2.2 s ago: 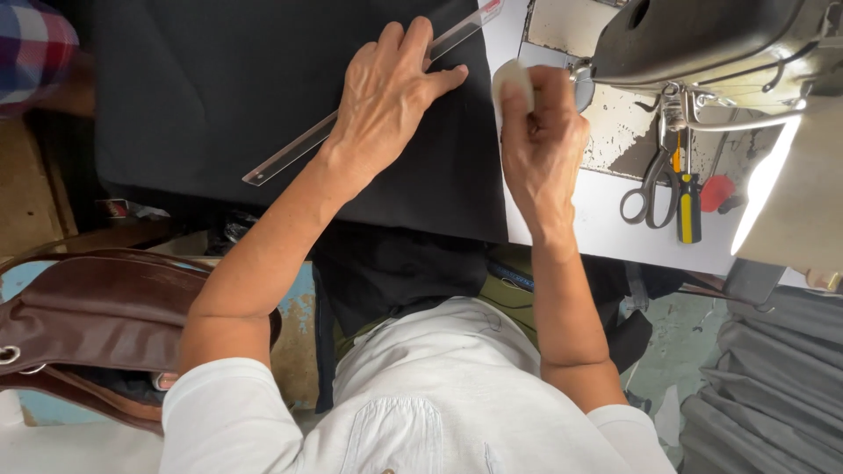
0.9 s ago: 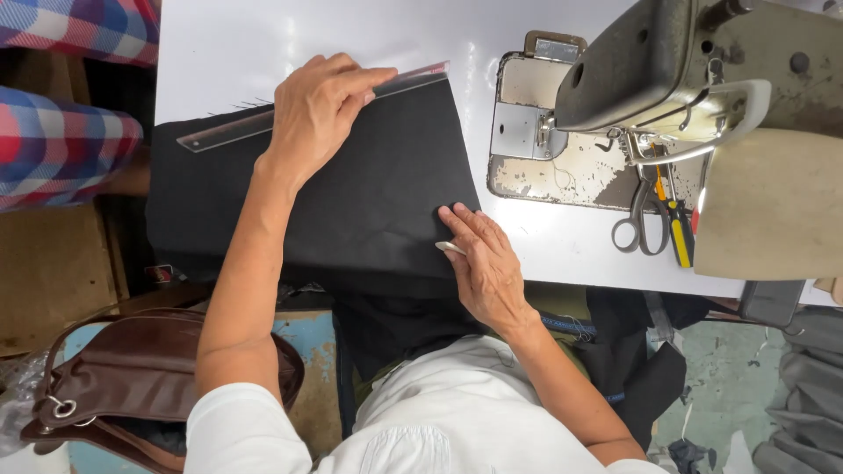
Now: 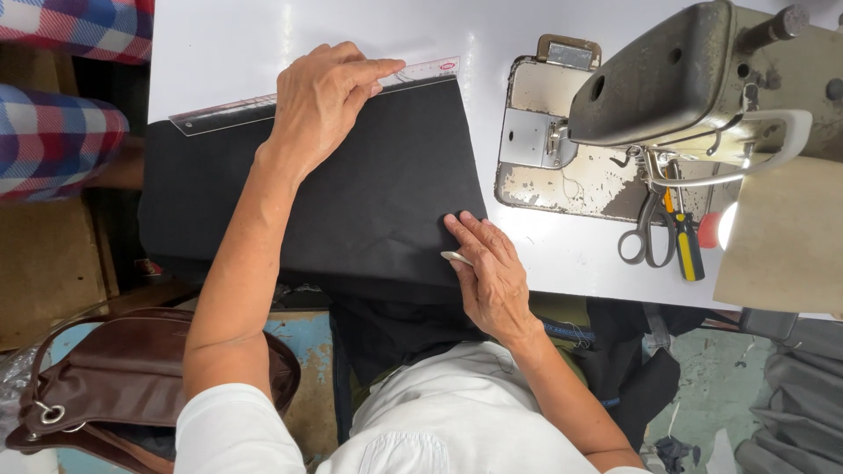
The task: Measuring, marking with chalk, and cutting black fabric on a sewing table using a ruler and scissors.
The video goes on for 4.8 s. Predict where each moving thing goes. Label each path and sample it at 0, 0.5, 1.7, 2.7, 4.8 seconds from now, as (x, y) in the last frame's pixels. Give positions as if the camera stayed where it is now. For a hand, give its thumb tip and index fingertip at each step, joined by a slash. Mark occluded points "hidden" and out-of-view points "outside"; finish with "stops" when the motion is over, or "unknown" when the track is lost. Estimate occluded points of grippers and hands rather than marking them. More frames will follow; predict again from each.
white tailor's chalk: (458, 258) (458, 257) (478, 104) (447, 85) (446, 228)
black fabric piece: (316, 192) (316, 192) (316, 192) (316, 192) (345, 99)
right hand: (457, 257)/(452, 243) (458, 256)/(455, 243) (479, 109)/(483, 114) (449, 85)/(454, 91) (440, 228)/(445, 225)

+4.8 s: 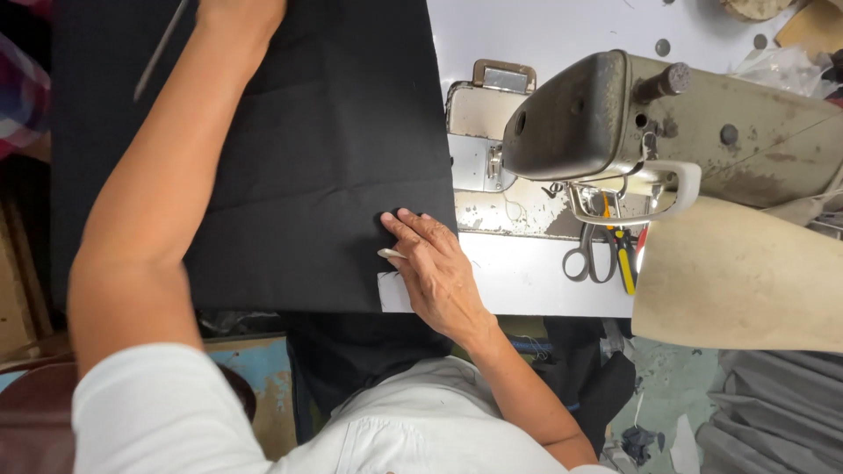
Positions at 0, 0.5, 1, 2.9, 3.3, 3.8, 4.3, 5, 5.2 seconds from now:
clear plastic ruler: hidden hidden (322, 145) (376, 181) (384, 185) stops
white tailor's chalk: (393, 254) (386, 267) (389, 265) (466, 238) (426, 240) (426, 237) (427, 239) (420, 235) (420, 234)
black fabric piece: (263, 138) (244, 163) (215, 284) stops
right hand: (386, 254)/(391, 251) (379, 265)/(386, 262) (389, 266)/(381, 250) (467, 239)/(472, 242) (425, 240)/(427, 221) (424, 236)/(427, 220) (424, 234)/(443, 228) (419, 233)/(436, 227) (422, 234)/(435, 227)

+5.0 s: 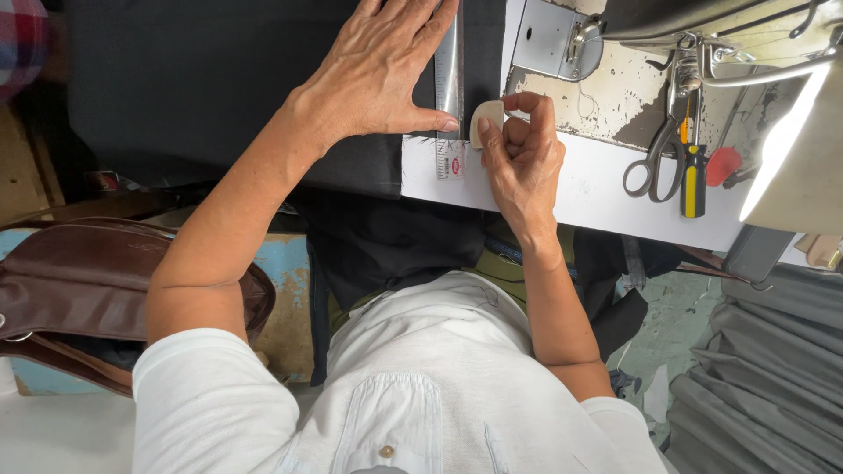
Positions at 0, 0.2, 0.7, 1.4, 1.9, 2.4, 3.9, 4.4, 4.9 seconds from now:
clear plastic ruler: (449, 66) (450, 66) (452, 11) (459, 7) (459, 6) (457, 18) (457, 46) (456, 33) (462, 7)
white tailor's chalk: (486, 122) (486, 122) (483, 119) (480, 118) (481, 118) (486, 65) (501, 111) (484, 130) outside
right hand: (486, 120)/(505, 115) (488, 122)/(504, 116) (481, 122)/(495, 106) (479, 128)/(487, 104) (480, 127)/(489, 103) (487, 69)/(500, 49) (502, 111)/(517, 98) (483, 127)/(498, 117) outside

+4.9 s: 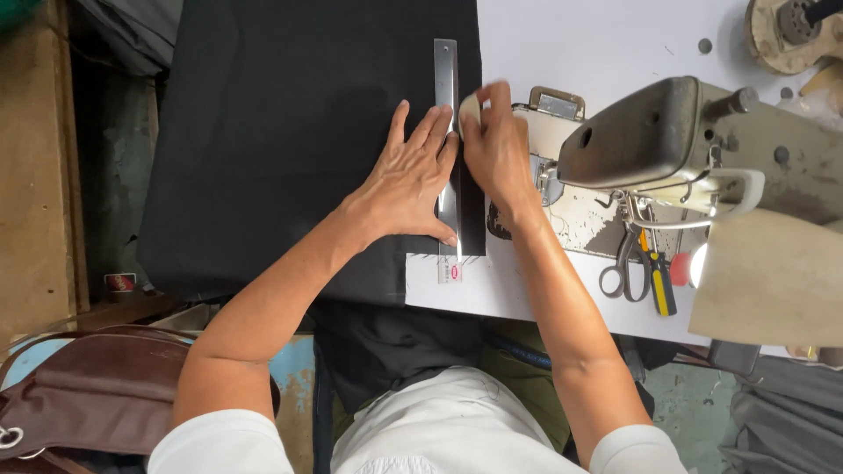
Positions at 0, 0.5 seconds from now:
clear plastic ruler: (448, 158) (444, 126)
white tailor's chalk: (469, 112) (468, 70)
left hand: (455, 248)/(455, 137) (450, 206)/(449, 93)
right hand: (470, 118)/(478, 104) (472, 72)/(477, 61)

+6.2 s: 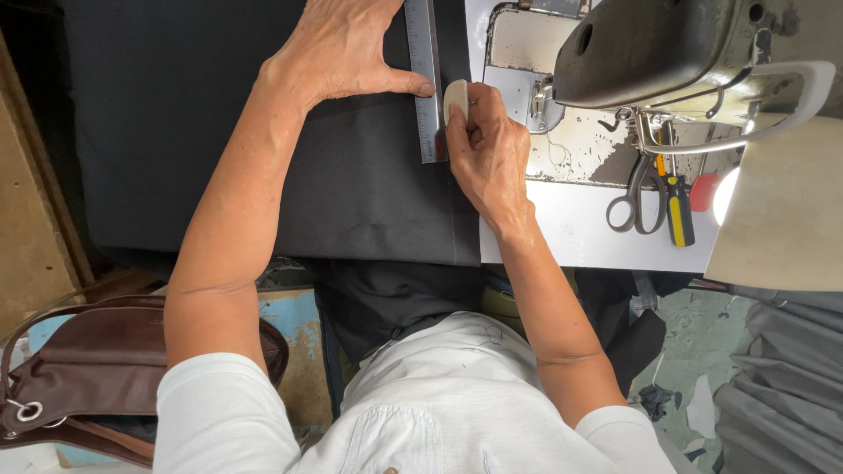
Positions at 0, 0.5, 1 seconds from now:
right hand: (458, 111)/(465, 104) (458, 111)/(463, 103) outside/(471, 8)

